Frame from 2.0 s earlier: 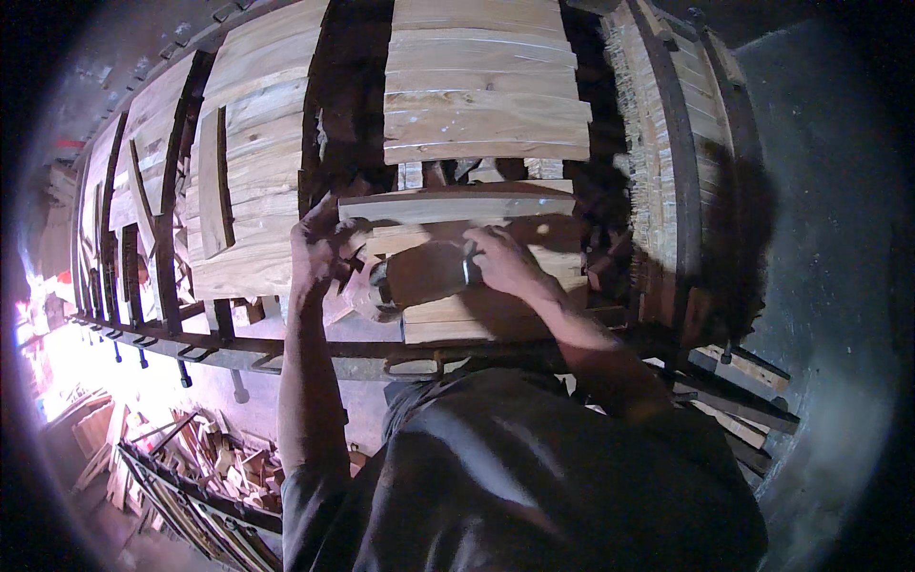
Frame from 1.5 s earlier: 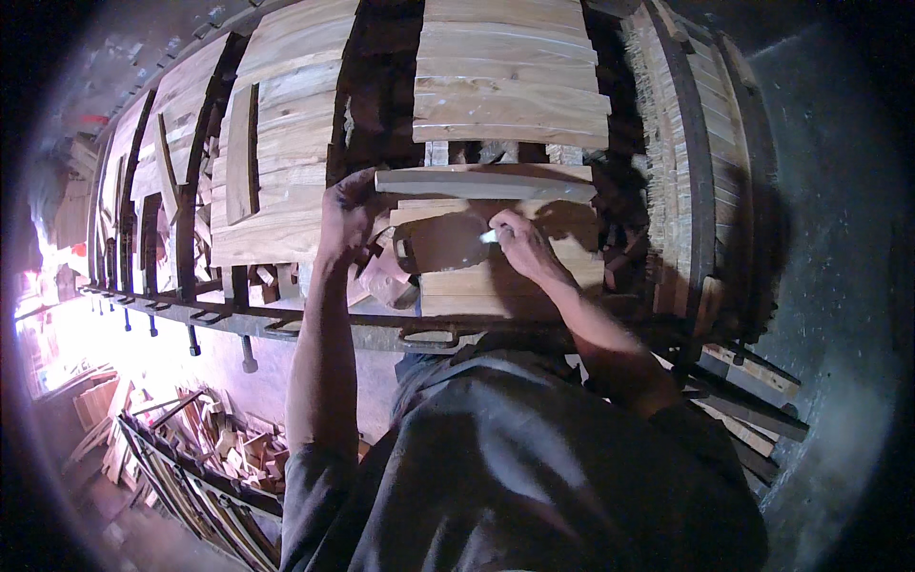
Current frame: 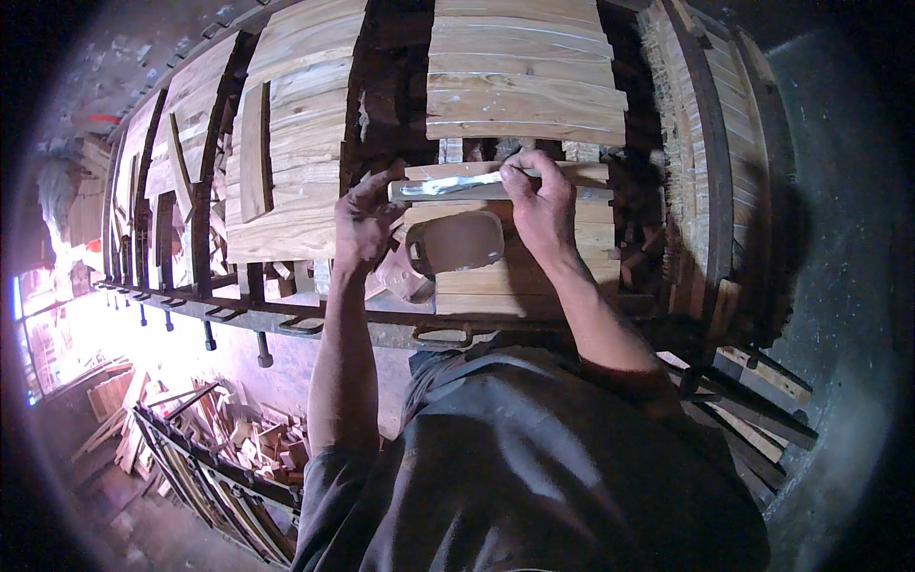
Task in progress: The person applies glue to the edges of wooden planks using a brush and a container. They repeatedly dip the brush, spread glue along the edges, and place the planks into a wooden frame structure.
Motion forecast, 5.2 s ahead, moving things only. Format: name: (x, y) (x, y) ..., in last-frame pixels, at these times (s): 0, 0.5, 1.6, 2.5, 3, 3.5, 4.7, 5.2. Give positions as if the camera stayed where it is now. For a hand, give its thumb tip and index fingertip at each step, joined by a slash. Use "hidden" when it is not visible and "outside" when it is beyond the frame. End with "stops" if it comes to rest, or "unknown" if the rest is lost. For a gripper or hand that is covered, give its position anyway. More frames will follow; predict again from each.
glue brush: (472, 180) (559, 187) (621, 196) (459, 177) (501, 178) (629, 197) (593, 200) (506, 235)
pale wooden plank: (495, 189) (505, 190) (518, 186) (487, 184) (491, 187) (503, 189) (499, 182) (502, 168)
left hand: (401, 206)/(399, 172) (396, 204)/(392, 180) (394, 204)/(389, 177) (400, 204)/(361, 162) (397, 210)/(361, 169) (396, 213)/(365, 171) (387, 202)/(375, 173) (395, 183)/(398, 170)
right hand: (506, 168)/(509, 168) (589, 186)/(588, 186) (630, 207)/(633, 204) (496, 185)/(497, 176) (531, 198)/(532, 188) (639, 211)/(642, 207) (616, 215)/(617, 215) (523, 240)/(531, 216)

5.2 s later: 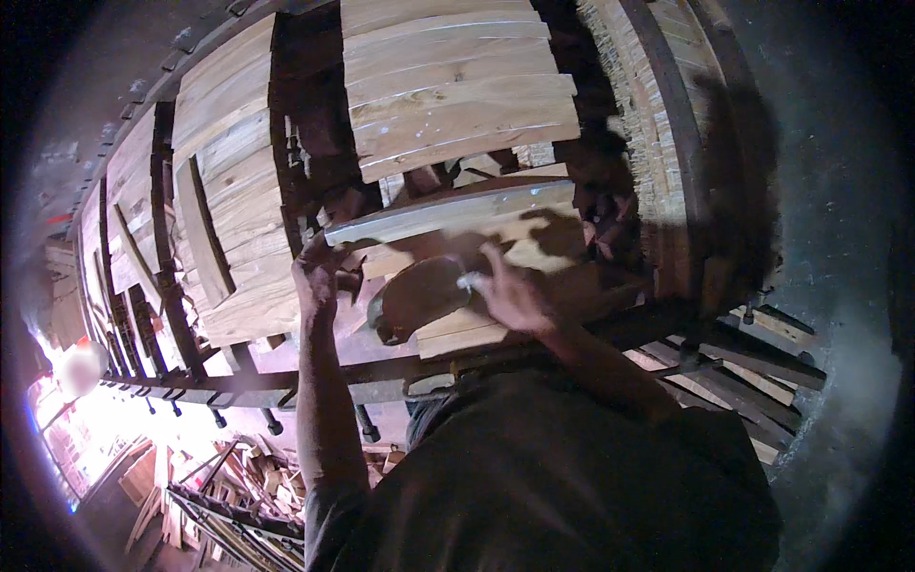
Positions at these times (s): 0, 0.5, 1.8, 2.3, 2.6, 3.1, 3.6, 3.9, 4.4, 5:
glue brush: (469, 282) (459, 282) (459, 282) (459, 282) (459, 282) (459, 282) (460, 296) (471, 283) (503, 293) (438, 321)
pale wooden plank: (449, 210) (475, 181) (469, 169) stops
pale wooden plank: hidden hidden (470, 206) (464, 203) (456, 210) (467, 227) (473, 252) (476, 263) stops
left hand: (343, 249)/(342, 233) (363, 210)/(360, 192) (382, 210)/(378, 199) (361, 233)/(360, 223) (350, 251)/(346, 232) (357, 260)/(353, 250) (377, 276)/(365, 259) (380, 298)/(370, 274) (388, 303)/(374, 278) (377, 303)/(370, 281)
right hand: (489, 275)/(493, 245) (581, 185)/(588, 174) (576, 164)/(592, 155) (575, 181)/(580, 175) (584, 191)/(587, 181) (494, 277)/(477, 262) (465, 280)/(464, 273) (476, 262)/(475, 261) (545, 271)/(531, 270) (486, 280)/(483, 272)

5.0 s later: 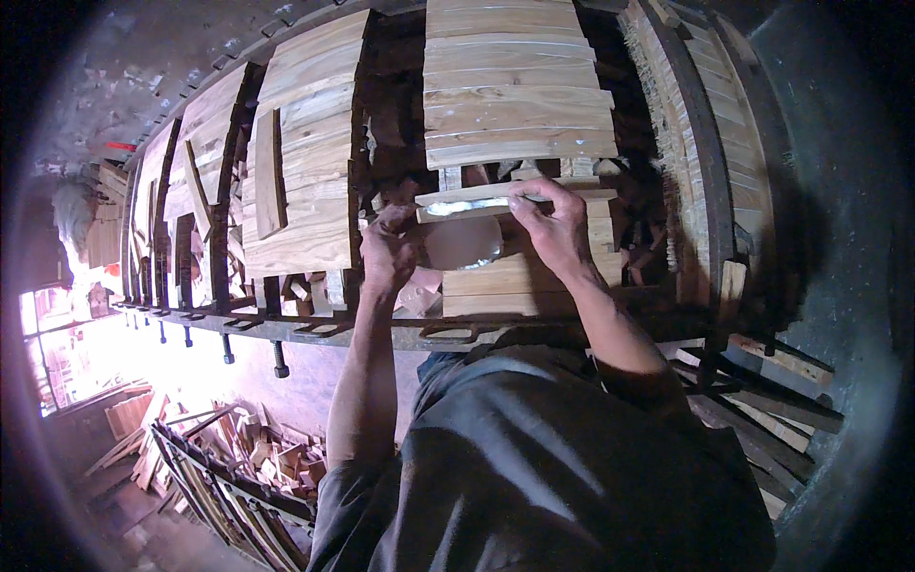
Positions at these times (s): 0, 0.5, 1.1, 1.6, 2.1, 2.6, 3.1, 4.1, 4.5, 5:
glue brush: (472, 204) (556, 194) (607, 194) (635, 201) (517, 213) (464, 208) (567, 202) (616, 200) (465, 190) (493, 239)
pale wooden plank: (515, 203) (514, 202) (526, 199) (537, 198) (529, 202) (514, 203) (527, 204) (524, 198) (525, 184) (507, 177)
left hand: (419, 232)/(418, 211) (413, 233)/(415, 209) (418, 228)/(415, 214) (420, 227)/(421, 220) (423, 233)/(423, 212) (431, 238)/(430, 216) (424, 239)/(423, 216) (414, 219)/(416, 211) (420, 212)/(420, 201) (422, 193)/(425, 191)
right hand: (516, 199)/(515, 195) (587, 196)/(585, 193) (628, 203)/(629, 200) (643, 213)/(645, 208) (537, 227)/(537, 222) (505, 205)/(502, 208) (595, 206)/(595, 207) (628, 212)/(631, 209) (489, 200)/(490, 197) (499, 237)/(501, 222)

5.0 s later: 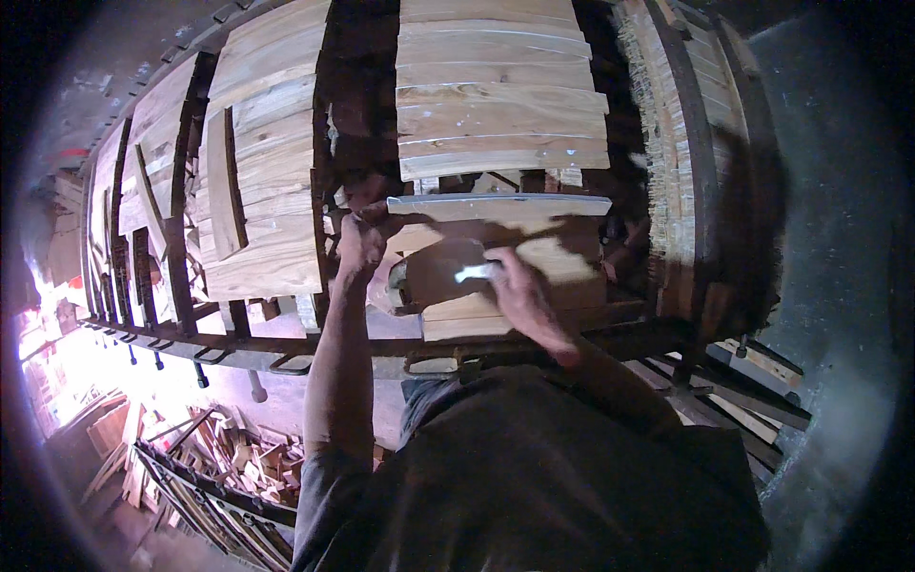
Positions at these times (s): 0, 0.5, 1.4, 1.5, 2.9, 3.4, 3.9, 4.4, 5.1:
glue brush: (479, 270) (490, 284) (490, 284) (490, 284) (490, 284) (490, 284) (490, 284) (490, 284) (485, 297)
plastic glue container: (437, 275) (437, 275) (437, 275) (437, 275) (437, 275) (437, 275) (455, 277) (456, 311) (446, 311)
pale wooden plank: (499, 207) (497, 207) (501, 189) (501, 187) (507, 179) stops
pale wooden plank: hidden hidden (500, 218) (500, 218) (499, 222) (499, 235) (478, 233) (495, 237) (517, 244)
left hand: (400, 219)/(401, 215) (398, 214)/(397, 203) (410, 206)/(412, 203) (412, 204)/(414, 205) (397, 236)/(390, 216) (388, 248)/(390, 224) (444, 322)/(418, 259) (441, 348)/(421, 309) (437, 343)/(418, 306)
right hand: (487, 271)/(489, 253) (608, 215)/(615, 210) (595, 187)/(595, 187) (593, 189)/(594, 189) (603, 231)/(604, 219) (607, 240)/(598, 222) (573, 242)/(559, 223) (579, 247)/(564, 224) (494, 313)/(488, 304)

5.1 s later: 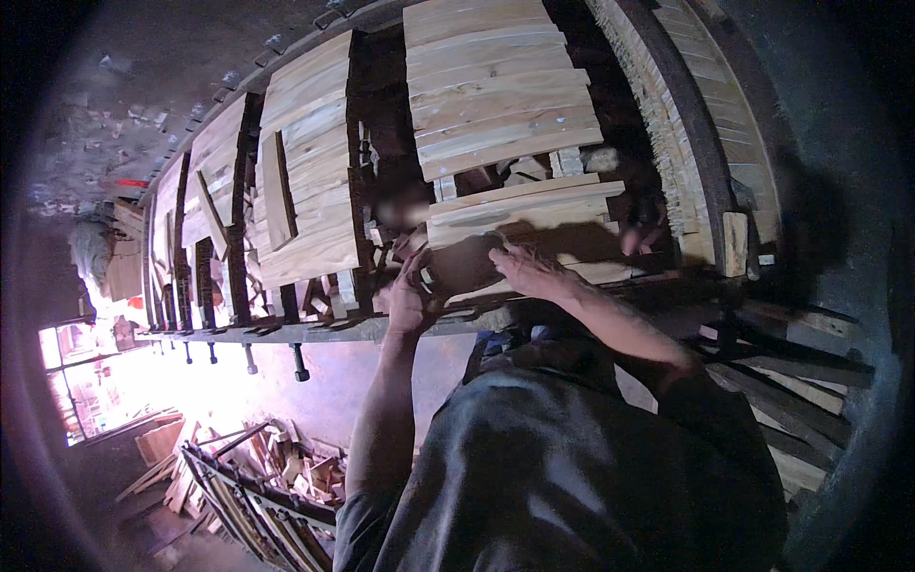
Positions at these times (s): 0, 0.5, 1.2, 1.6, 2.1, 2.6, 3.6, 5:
glue brush: (500, 255) (534, 236) (544, 258) (496, 205) (467, 201) (518, 196) (599, 189) (573, 189)
right hand: (507, 263)/(500, 256) (542, 222)/(537, 227) (562, 238)/(556, 245) (519, 186)/(519, 188) (478, 188)/(480, 186) (534, 181)/(535, 179) (616, 183)/(617, 179) (586, 190)/(585, 184)

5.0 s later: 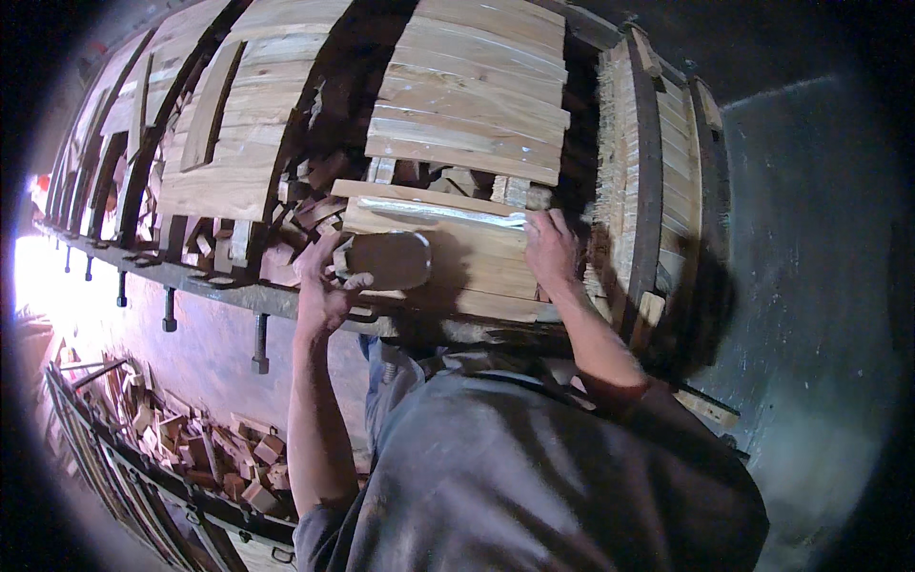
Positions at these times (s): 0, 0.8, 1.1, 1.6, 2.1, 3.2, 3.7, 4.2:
glue brush: (515, 220) (366, 191) (416, 202) (529, 227) (599, 243) (373, 192) (508, 225) (574, 235)
right hand: (530, 226)/(532, 220) (381, 194)/(375, 187) (437, 211)/(434, 205) (547, 244)/(547, 238) (605, 261)/(607, 252) (389, 202)/(381, 197) (533, 247)/(530, 237) (587, 256)/(587, 245)

